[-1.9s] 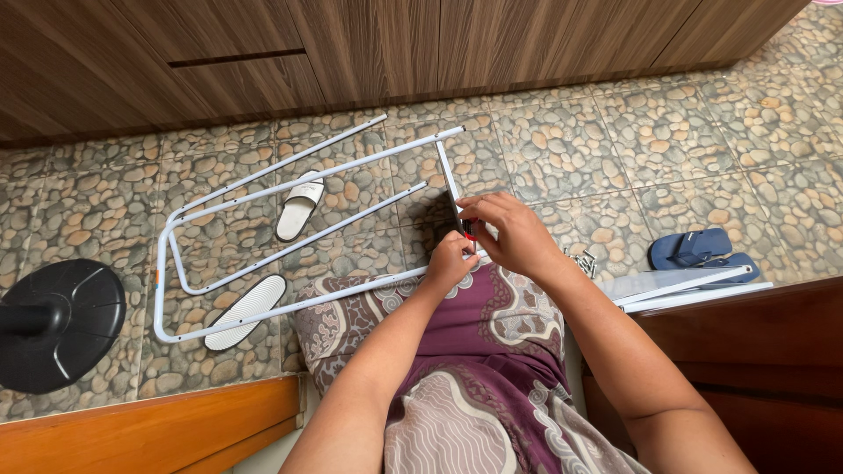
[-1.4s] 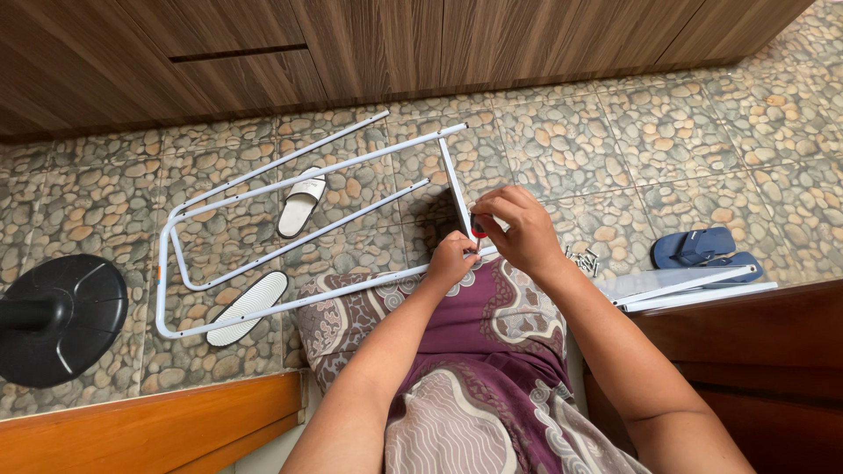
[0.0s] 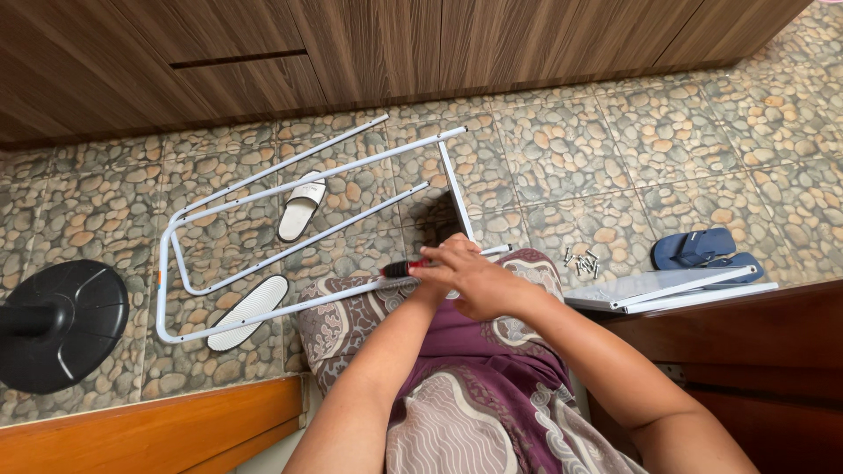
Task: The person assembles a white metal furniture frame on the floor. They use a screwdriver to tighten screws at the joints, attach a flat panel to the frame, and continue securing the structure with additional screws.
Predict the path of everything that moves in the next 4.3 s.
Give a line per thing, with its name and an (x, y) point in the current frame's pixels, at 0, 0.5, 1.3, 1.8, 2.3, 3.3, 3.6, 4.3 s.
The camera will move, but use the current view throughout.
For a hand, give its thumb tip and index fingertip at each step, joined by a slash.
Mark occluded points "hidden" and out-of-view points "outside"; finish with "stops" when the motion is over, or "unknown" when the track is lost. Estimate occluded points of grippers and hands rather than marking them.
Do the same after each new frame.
red and black screwdriver: (406, 269) (370, 224) (370, 224) (370, 224) (370, 224) (370, 224) (373, 234) (311, 190)
white U-shaped metal frame with attached panel: (329, 298) (326, 293) (326, 294) (319, 288) (309, 213) (291, 170) (291, 180) (299, 200)
left hand: (481, 255)/(481, 245) (480, 255)/(473, 249) (393, 250)/(388, 247) (404, 276)/(403, 268) (410, 214)/(410, 206) (383, 261)/(376, 244) (369, 246)/(372, 245) (316, 192)/(328, 199)
right hand: (464, 301)/(416, 273) (488, 251)/(476, 235) (473, 254)/(472, 252) (463, 242)/(463, 239) (474, 205)/(473, 199) (450, 190)/(464, 187) (456, 195)/(470, 190) (489, 230)/(490, 215)

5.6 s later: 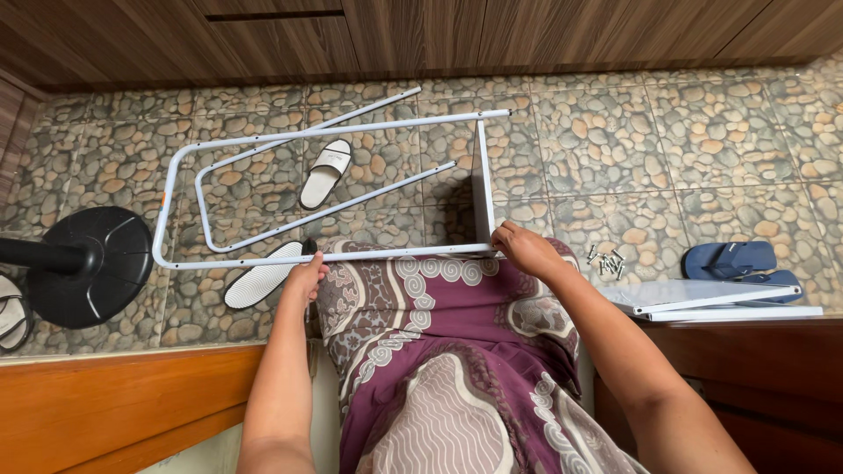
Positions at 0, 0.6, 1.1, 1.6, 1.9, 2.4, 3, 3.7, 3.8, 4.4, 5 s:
red and black screwdriver: (310, 250) (291, 273) (503, 210) (530, 199) (543, 203) (529, 216) (520, 219) (498, 224) (497, 225) (497, 228) (493, 217)
left hand: (321, 253)/(327, 272) (288, 308)/(298, 298) (479, 237)/(480, 224) (503, 227)/(510, 210) (478, 237)/(480, 231) (488, 250)/(486, 244) stops
right hand: (497, 246)/(498, 243) (497, 246)/(493, 242) (493, 240)/(471, 219) (537, 205)/(556, 184) (539, 201)/(569, 169) (516, 220)/(541, 186) (507, 227)/(523, 189) (503, 226)/(490, 208) (504, 231)/(488, 215) (492, 226)/(496, 209) (494, 223)/(493, 203)

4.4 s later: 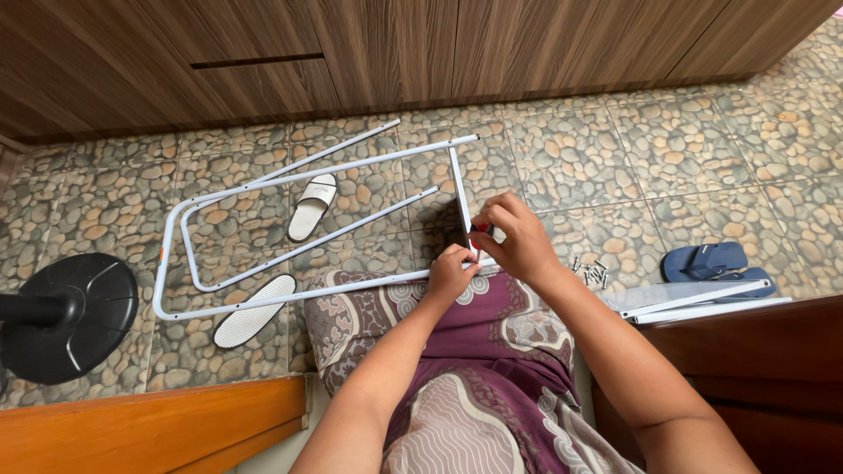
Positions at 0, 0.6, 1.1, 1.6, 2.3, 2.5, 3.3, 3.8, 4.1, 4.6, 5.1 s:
right hand: (475, 236)/(477, 218) (476, 232)/(474, 213) (467, 230)/(465, 220) (476, 225)/(464, 219) (476, 227)/(466, 219) (478, 227)/(471, 219) (469, 228)/(459, 219) (466, 231)/(461, 211) (466, 231)/(461, 220) stops

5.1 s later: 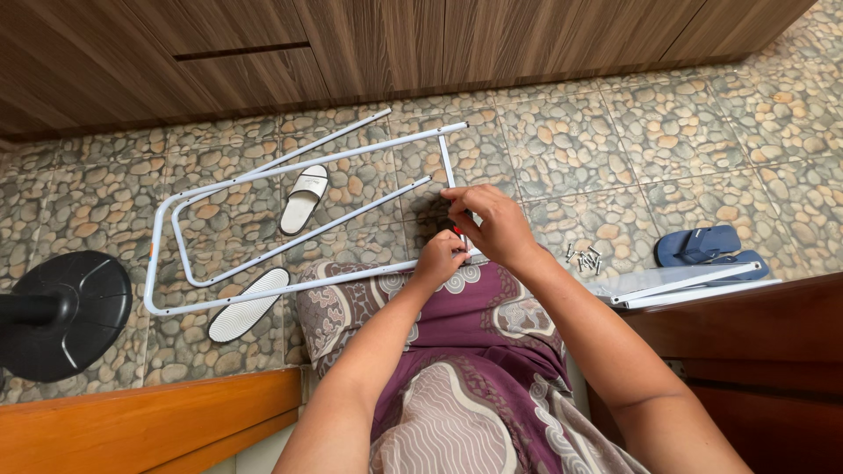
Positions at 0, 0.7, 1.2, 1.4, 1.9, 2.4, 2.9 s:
red and black screwdriver: (457, 228) (428, 229) (418, 209) (422, 209) (488, 216) (493, 210) (486, 217)
right hand: (454, 215)/(452, 207) (501, 184)/(494, 174) (474, 258)/(471, 257) (479, 255)/(473, 256) (471, 232)/(474, 209) (479, 222)/(484, 207) (473, 230)/(476, 218)

